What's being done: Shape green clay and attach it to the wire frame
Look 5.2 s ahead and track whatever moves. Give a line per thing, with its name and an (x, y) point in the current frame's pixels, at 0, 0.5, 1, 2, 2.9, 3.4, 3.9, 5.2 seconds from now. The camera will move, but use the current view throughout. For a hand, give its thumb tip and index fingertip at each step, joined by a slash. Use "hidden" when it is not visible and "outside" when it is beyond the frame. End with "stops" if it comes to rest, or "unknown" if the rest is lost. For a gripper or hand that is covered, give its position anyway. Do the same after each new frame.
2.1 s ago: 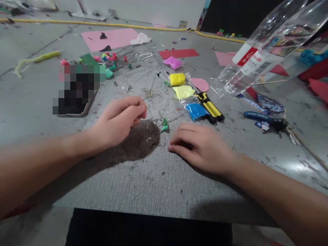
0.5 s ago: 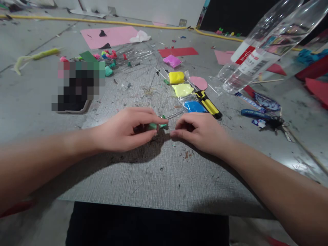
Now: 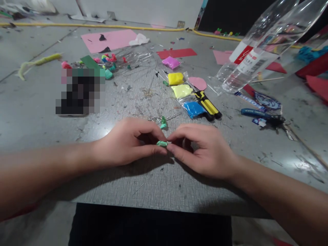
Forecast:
light green clay lump: (162, 143) (162, 136) (156, 129) (145, 118) stops
small rolled green clay bud: hidden hidden hidden hidden hidden (197, 128) (209, 116) (195, 144)
left hand: (166, 150)/(164, 147) (164, 140)/(157, 140) (150, 116)/(153, 110) (181, 143)/(172, 148) (170, 160)/(164, 161) (172, 149)/(171, 152) (169, 144)/(177, 144) (192, 139)/(196, 146)
right hand: (167, 149)/(169, 150) (181, 135)/(189, 145) (174, 135)/(179, 137) (175, 144)/(169, 145) (168, 157)/(175, 153) (194, 129)/(184, 134) (208, 117)/(200, 124) (187, 144)/(185, 142)

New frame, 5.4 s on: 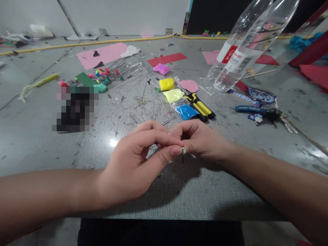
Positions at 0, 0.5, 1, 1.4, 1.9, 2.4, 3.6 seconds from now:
small rolled green clay bud: (183, 150) (180, 145) (176, 139) (173, 133) (176, 138) (176, 142) (173, 143)
left hand: (180, 148)/(185, 152) (176, 147)/(186, 145) (171, 142)/(183, 136) (172, 140)/(181, 132) (172, 141)/(182, 139) (174, 145)/(182, 143) (171, 148)/(175, 147)
right hand: (172, 152)/(176, 148) (170, 147)/(177, 146) (170, 138)/(178, 146) (171, 134)/(178, 146) (171, 138)/(181, 148) (170, 142)/(181, 150) (171, 147)/(183, 152)

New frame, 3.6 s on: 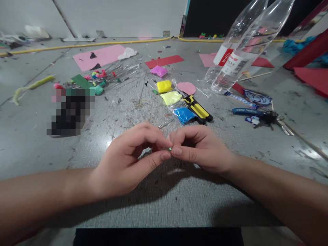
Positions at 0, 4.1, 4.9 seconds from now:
small rolled green clay bud: (171, 149) (166, 170) (166, 170)
right hand: (168, 154)/(181, 157) (171, 142)/(177, 146) (167, 152)/(158, 148)

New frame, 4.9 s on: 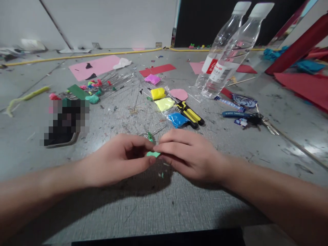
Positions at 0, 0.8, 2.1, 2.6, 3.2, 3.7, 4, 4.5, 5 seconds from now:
light green clay lump: (153, 154) (149, 142) (146, 156) (135, 127) (127, 123) (119, 126) stops
left hand: (155, 160)/(156, 163) (154, 145)/(156, 142) (156, 157)/(151, 168) (144, 129)/(145, 131) (134, 122)/(133, 114) (161, 162)/(155, 170) (161, 162)/(155, 168) (156, 170)/(150, 170) (151, 183)/(143, 184)
right hand: (161, 158)/(153, 155) (168, 131)/(174, 144) (163, 156)/(160, 162) (157, 147)/(160, 148) (158, 150)/(160, 154) (163, 154)/(155, 152) (156, 164)/(148, 163) (153, 166)/(148, 167) (153, 188)/(156, 176)

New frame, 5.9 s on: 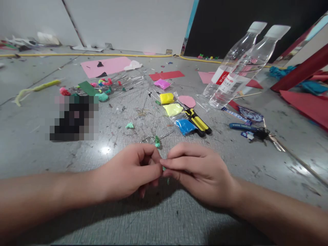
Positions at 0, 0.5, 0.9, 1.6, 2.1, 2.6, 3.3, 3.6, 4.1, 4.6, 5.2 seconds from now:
small rolled green clay bud: (168, 180) (168, 180) (168, 180) (168, 180) (168, 180) hidden hidden hidden hidden (166, 150) (173, 166)
small flat green clay petal: (164, 169) hidden hidden hidden hidden hidden (179, 160) (177, 160) (181, 162) (185, 164) (180, 174)
left hand: (164, 173)/(158, 173) (165, 167)/(161, 170) (168, 165)/(161, 168) (172, 173)/(163, 176) (170, 178)/(162, 178) (159, 194)/(159, 189) (164, 181)/(166, 183) unknown
right hand: (166, 172)/(158, 173) (168, 159)/(172, 170) (163, 166)/(169, 170) (164, 174)/(167, 172) (167, 175)/(160, 172) (159, 191)/(163, 188) (177, 168)/(177, 165) (175, 166)/(176, 166) (181, 154)/(176, 160) (184, 164)/(182, 185) (177, 185)/(173, 191)

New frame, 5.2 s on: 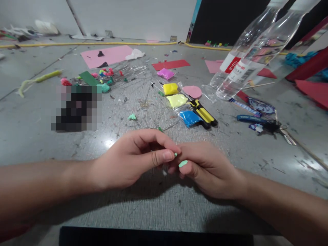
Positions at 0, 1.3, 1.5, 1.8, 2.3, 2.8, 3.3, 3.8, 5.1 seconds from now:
small rolled green clay bud: (176, 154) (180, 153) (180, 152) (180, 154) (181, 161) (181, 161) (182, 163) (184, 166) (182, 171)
small flat green clay petal: (183, 163) (183, 154) (183, 153) (184, 153) (184, 161) (184, 162) (184, 164) (184, 166) (183, 171)
left hand: (182, 154)/(179, 158) (184, 153)/(180, 158) (184, 153)/(181, 159) (187, 159)/(185, 160) (189, 166)/(188, 168) (187, 162)/(191, 168) (185, 163)/(194, 168) (183, 167)/(202, 169) (183, 172)/(189, 175)
right hand: (180, 173)/(175, 180) (178, 158)/(176, 177) (178, 158)/(178, 178) (179, 157)/(182, 179) (178, 171)/(185, 179) (177, 171)/(186, 179) (175, 174)/(186, 178) (176, 178)/(184, 181) (176, 184)/(189, 179)

